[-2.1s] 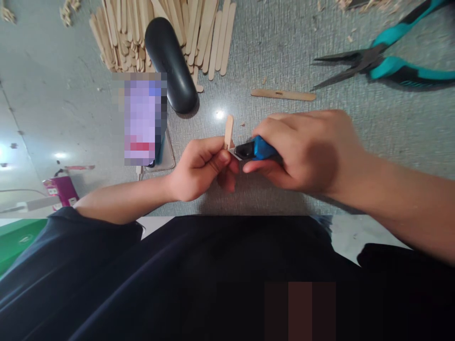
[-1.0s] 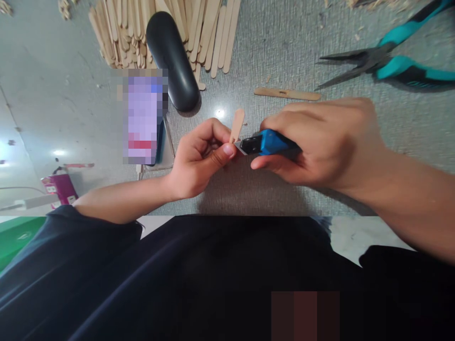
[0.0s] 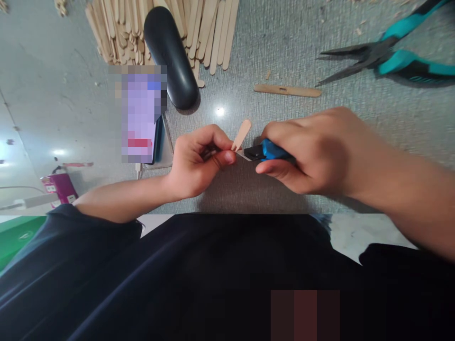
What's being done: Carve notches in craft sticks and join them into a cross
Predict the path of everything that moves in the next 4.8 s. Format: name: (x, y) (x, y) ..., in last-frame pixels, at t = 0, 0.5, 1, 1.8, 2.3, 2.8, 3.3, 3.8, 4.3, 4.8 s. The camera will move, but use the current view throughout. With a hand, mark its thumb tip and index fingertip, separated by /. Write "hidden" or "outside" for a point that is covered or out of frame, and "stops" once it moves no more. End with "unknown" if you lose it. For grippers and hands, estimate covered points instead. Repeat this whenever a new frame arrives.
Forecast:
notched wooden craft stick: (235, 148) (231, 150) (229, 138) (229, 134) (230, 135) (230, 144) (231, 141) (229, 136) (228, 141) (225, 132)
blue and black utility knife: (270, 151) (261, 156) (262, 140) (268, 138) (267, 140) (263, 148) (277, 125) (266, 138) (261, 143) (261, 134)
left hand: (247, 159)/(231, 160) (249, 169)/(222, 164) (254, 146)/(215, 149) (248, 143)/(220, 150) (245, 149)/(225, 152) (243, 152)/(225, 160) (251, 150)/(223, 150) (252, 148)/(219, 148) (251, 148)/(218, 152) (246, 137)/(213, 144)
right hand: (254, 169)/(262, 151) (239, 173)/(255, 151) (234, 154)/(255, 134) (252, 169)/(259, 135) (250, 171)/(264, 138) (243, 166)/(258, 145) (241, 151)/(257, 114) (247, 163)/(255, 132) (238, 163)/(250, 135) (232, 143)/(248, 127)

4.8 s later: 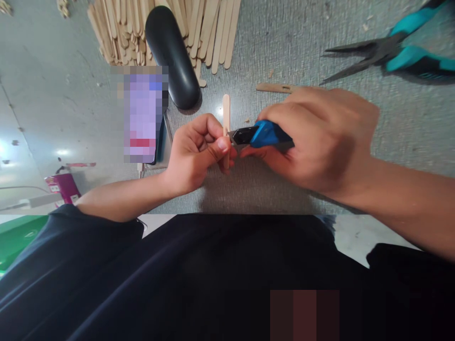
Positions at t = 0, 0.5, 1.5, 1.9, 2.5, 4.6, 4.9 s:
notched wooden craft stick: (227, 132) (229, 132) (232, 138) (231, 137) (233, 141) (233, 145) (232, 148)
blue and black utility knife: (263, 134) (278, 132) (273, 140) (271, 139) (268, 145) hidden hidden
left hand: (249, 137)/(214, 144) (246, 142)/(223, 142) (240, 152)/(226, 152) (243, 147)/(225, 152) (242, 158)/(224, 155) (243, 153)/(227, 156) (241, 157)/(224, 163)
right hand: (234, 143)/(250, 127) (252, 160)/(257, 129) (245, 166)/(254, 141) (245, 163)/(252, 139) (250, 176)/(255, 151) unknown

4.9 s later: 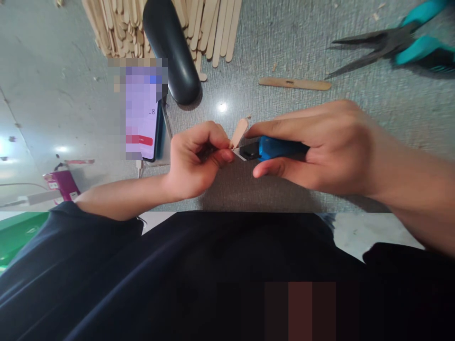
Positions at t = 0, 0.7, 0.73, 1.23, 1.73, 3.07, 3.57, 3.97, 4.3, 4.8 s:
notched wooden craft stick: (232, 145) (232, 140) (232, 138) (231, 130) (232, 133) (234, 147) (236, 150) (234, 144) (236, 150) (236, 156)
blue and black utility knife: hidden (270, 142) (270, 142) (291, 119) (276, 136) hidden hidden (276, 145) stops
left hand: (242, 154)/(224, 160) (242, 154)/(223, 155) (243, 154)/(224, 154) (241, 142)/(226, 149) (233, 161)/(226, 144) (252, 179)/(225, 162) (251, 183)/(226, 165) (235, 181)/(224, 154) (245, 165)/(226, 163) (243, 164)/(221, 168)

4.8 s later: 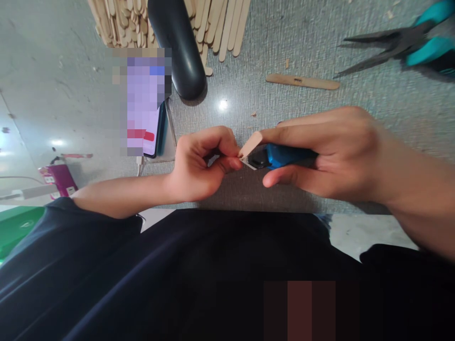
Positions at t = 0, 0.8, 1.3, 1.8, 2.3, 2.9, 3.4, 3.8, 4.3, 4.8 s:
notched wooden craft stick: (241, 154) (242, 144) (242, 156) (242, 157) (240, 142) (238, 131) (242, 130) (246, 127) (245, 130) (244, 141)
blue and black utility knife: (284, 148) (285, 145) (281, 156) (279, 157) (281, 144) (282, 135) (285, 133) (286, 132) (286, 134) (283, 142)
left hand: (248, 163)/(226, 166) (248, 159)/(235, 158) (246, 165)/(228, 168) (241, 163)/(226, 169) (246, 156)/(228, 156) (246, 146)/(232, 146) (246, 143)/(234, 144) (247, 144)/(237, 146) (245, 142)/(236, 148) (248, 153)/(228, 159)

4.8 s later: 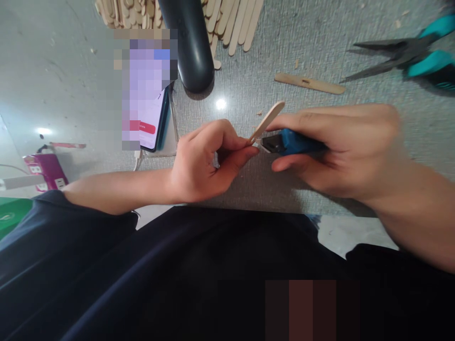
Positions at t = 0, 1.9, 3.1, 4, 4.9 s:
notched wooden craft stick: (252, 138) (245, 129) (250, 119) (257, 139) (255, 151)
blue and black utility knife: (291, 142) hidden (331, 113) (292, 145) (287, 155)
left hand: (256, 151)/(234, 157) (262, 153)/(234, 152) (267, 137)/(261, 132) (275, 154)/(251, 159) (280, 184)/(243, 171)

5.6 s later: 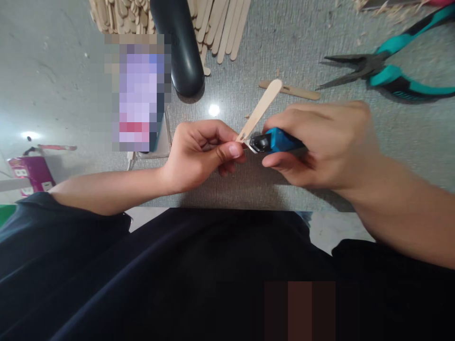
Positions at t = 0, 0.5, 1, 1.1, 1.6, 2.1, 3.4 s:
notched wooden craft stick: (244, 135) (247, 141) (241, 156) (240, 154) (242, 132) (244, 130) (239, 140)
blue and black utility knife: (277, 141) (279, 144) (265, 158) (266, 156) (274, 140) (277, 136) (283, 122)
left hand: (263, 154)/(236, 154) (267, 164)/(238, 157) (249, 168)/(227, 171) (260, 172)/(228, 170) (263, 147)/(234, 157) (254, 143)/(240, 148) (253, 144)/(228, 152)
right hand: (257, 165)/(263, 141) (263, 167)/(276, 154) (250, 176)/(263, 160) (249, 175)/(263, 160) (262, 162)/(263, 142) (260, 155)/(265, 142) (255, 141)/(269, 138)

